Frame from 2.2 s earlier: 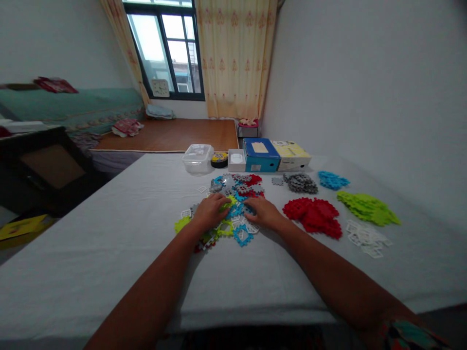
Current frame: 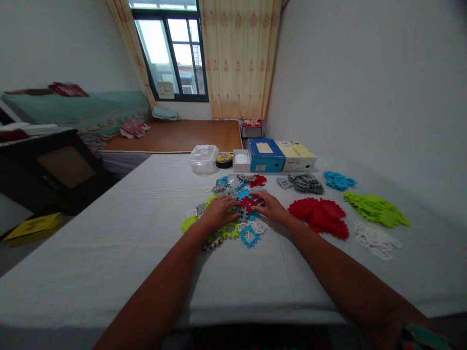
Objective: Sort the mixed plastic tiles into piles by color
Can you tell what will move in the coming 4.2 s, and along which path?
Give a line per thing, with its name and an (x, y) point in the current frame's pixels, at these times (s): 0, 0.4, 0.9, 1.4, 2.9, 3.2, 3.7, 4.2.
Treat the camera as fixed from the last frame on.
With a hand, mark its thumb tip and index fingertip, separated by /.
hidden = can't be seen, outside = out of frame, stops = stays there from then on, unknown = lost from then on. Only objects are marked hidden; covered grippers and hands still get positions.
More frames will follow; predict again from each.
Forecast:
red square frame tile: (248, 203) (249, 204) (284, 190) hidden hidden hidden hidden hidden
left hand: (239, 215)/(241, 206) (237, 208)/(239, 196) (235, 204)/(237, 204) (236, 204)/(237, 202) (221, 199)/(226, 196) (229, 206)/(232, 203) (231, 209)/(234, 207) (231, 209)/(235, 207)
right hand: (252, 208)/(248, 195) (249, 207)/(247, 198) (283, 187)/(280, 185) (299, 184)/(297, 183) (306, 185)/(302, 184) (248, 218)/(244, 211) (250, 220)/(245, 211) (251, 215)/(247, 208)

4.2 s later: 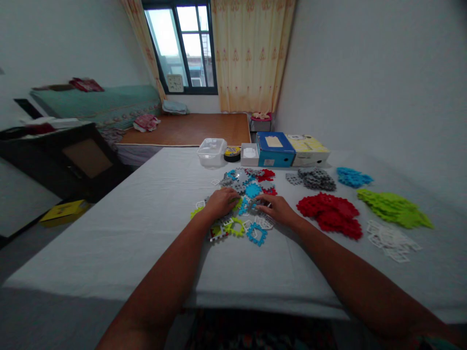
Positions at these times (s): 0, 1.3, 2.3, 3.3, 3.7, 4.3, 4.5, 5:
gray frame tile: (253, 206) (264, 187) (276, 178) (294, 174) stops
blue frame tile: hidden (258, 203) (258, 203) (258, 203) (262, 205) (301, 185) (347, 168) (338, 171)
left hand: (237, 202)/(241, 200) (238, 202)/(241, 201) (237, 201)/(241, 200) (229, 197)/(235, 197) stops
right hand: (257, 208)/(253, 201) (265, 191)/(264, 183) (277, 175)/(276, 175) (258, 207)/(257, 200) (261, 203)/(258, 196) (301, 181)/(300, 177) (349, 168)/(352, 165) (340, 169)/(343, 166)

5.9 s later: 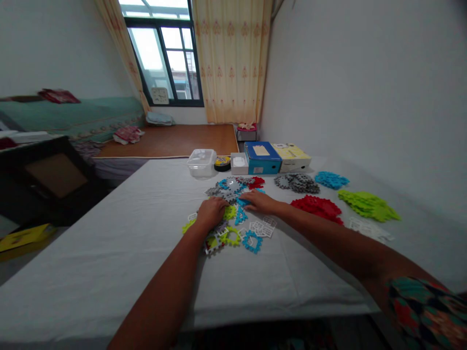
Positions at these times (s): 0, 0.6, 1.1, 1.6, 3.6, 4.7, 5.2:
solid blue tile: (243, 200) (272, 183) (352, 172) (342, 176) hidden hidden hidden
small solid blue tile: (257, 192) (257, 192) (257, 192) (257, 192) (257, 192) (256, 193) (322, 166)
right hand: (245, 209)/(239, 200) (276, 181)/(274, 181) (356, 174)/(355, 175) unknown

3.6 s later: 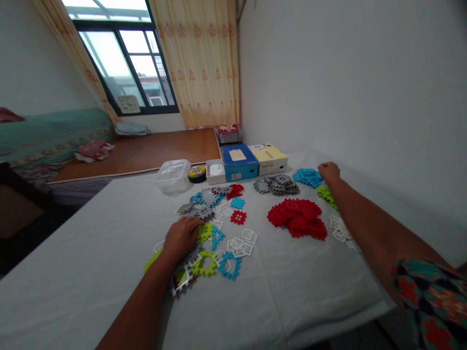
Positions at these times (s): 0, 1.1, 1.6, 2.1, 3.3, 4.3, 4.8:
small solid blue tile: (237, 202) (236, 204) (300, 166) hidden hidden hidden hidden
white lattice tile: (250, 235) (250, 235) (250, 235) (250, 235) (253, 235) (349, 229) hidden
left hand: (199, 227)/(205, 225) (199, 227)/(206, 225) (199, 227)/(205, 225) (199, 227)/(205, 225) (202, 227)/(208, 224) (196, 221)/(204, 218) (212, 269)/(217, 244)
right hand: (320, 168)/(318, 168) (240, 208)/(242, 208) (294, 164)/(296, 159) (311, 162)/(312, 161) (254, 240)/(247, 231) (342, 225)/(336, 219) (288, 248)/(279, 237)

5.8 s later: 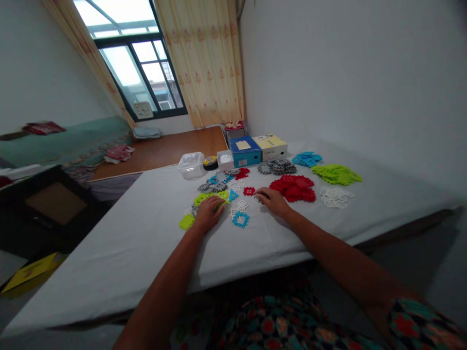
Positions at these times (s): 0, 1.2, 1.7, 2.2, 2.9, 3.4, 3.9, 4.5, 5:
small red square tile: (249, 191) (249, 191) (249, 191) (249, 191) (259, 176) hidden hidden hidden hidden
white square tile: hidden hidden hidden hidden (243, 204) (243, 204) (243, 206) (250, 209) (292, 191)
left hand: (225, 206)/(226, 203) (226, 207)/(227, 204) (226, 208)/(228, 204) (227, 208)/(229, 205) (226, 209)/(228, 206) (226, 209)/(228, 206) (224, 209)/(226, 206) (189, 194)/(196, 195) (190, 195)/(194, 198)
right hand: (259, 196)/(256, 196) (297, 184)/(301, 174) (295, 177)/(296, 178) (274, 180)/(274, 173) (260, 182)/(262, 174) (268, 188)/(266, 181) (246, 208)/(243, 209) (252, 211)/(249, 209) (295, 189)/(294, 186)

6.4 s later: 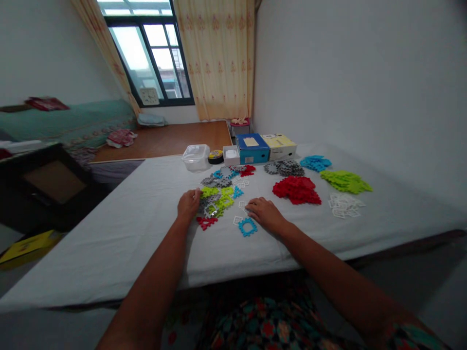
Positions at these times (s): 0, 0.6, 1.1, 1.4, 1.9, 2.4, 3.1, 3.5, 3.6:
white pentagon frame tile: hidden hidden (258, 211) (258, 211) (260, 210) (311, 196) hidden hidden hidden
left hand: (198, 189)/(202, 194) (198, 189)/(201, 194) (199, 190)/(201, 194) (199, 190)/(201, 194) (203, 193)/(202, 190) (211, 196)/(210, 189) (199, 186)/(204, 182) (193, 186)/(199, 187) (195, 187)/(200, 188)
right hand: (249, 215)/(246, 211) (257, 208)/(255, 206) (335, 196)/(333, 193) (277, 209)/(271, 202) (263, 211)/(257, 208) (310, 195)/(306, 192) (256, 227)/(249, 218) (236, 227)/(239, 218) (236, 225)/(239, 218)

